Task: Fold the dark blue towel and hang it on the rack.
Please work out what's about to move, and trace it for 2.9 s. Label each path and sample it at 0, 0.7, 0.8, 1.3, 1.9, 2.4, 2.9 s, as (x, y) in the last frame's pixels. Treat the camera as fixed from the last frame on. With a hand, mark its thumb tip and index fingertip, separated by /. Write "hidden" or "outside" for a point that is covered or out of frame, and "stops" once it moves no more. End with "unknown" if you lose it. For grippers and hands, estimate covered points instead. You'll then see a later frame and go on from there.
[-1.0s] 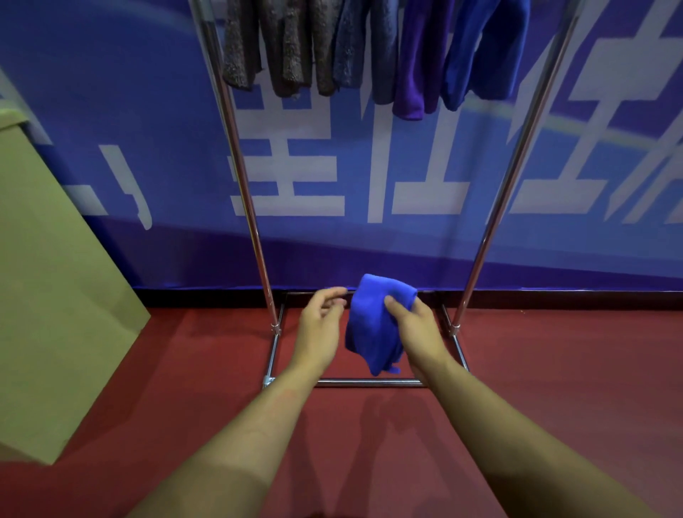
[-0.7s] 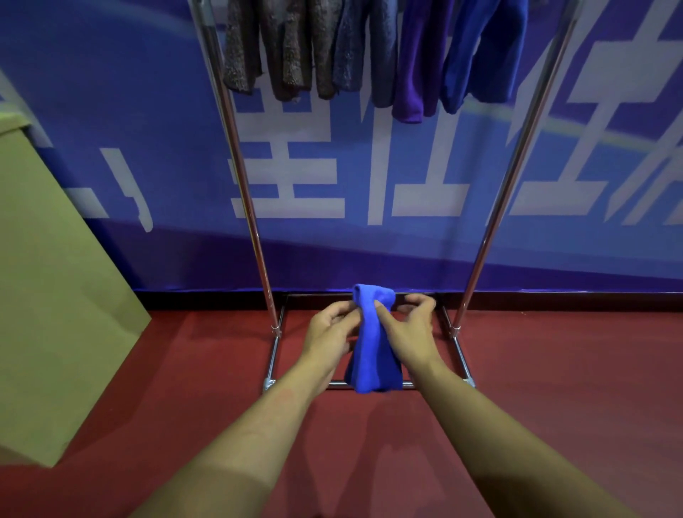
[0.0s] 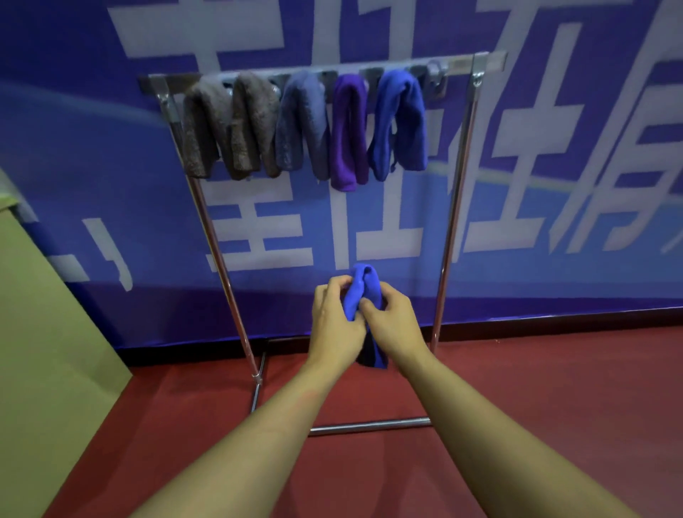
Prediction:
dark blue towel: (365, 310) (471, 95) (466, 79) (446, 115) (444, 114) (444, 116) (448, 111)
left hand: (360, 309)/(358, 282) (440, 97)/(454, 65) (430, 86)/(440, 57) (417, 124)/(428, 108) (421, 120)/(426, 82) (433, 119)/(444, 106) (425, 107)/(412, 102)
right hand: (366, 305)/(353, 297) (496, 102)/(477, 73) (495, 88)/(475, 59) (472, 123)/(447, 105) (462, 119)/(449, 104) (455, 96)/(444, 89) (468, 96)/(470, 86)

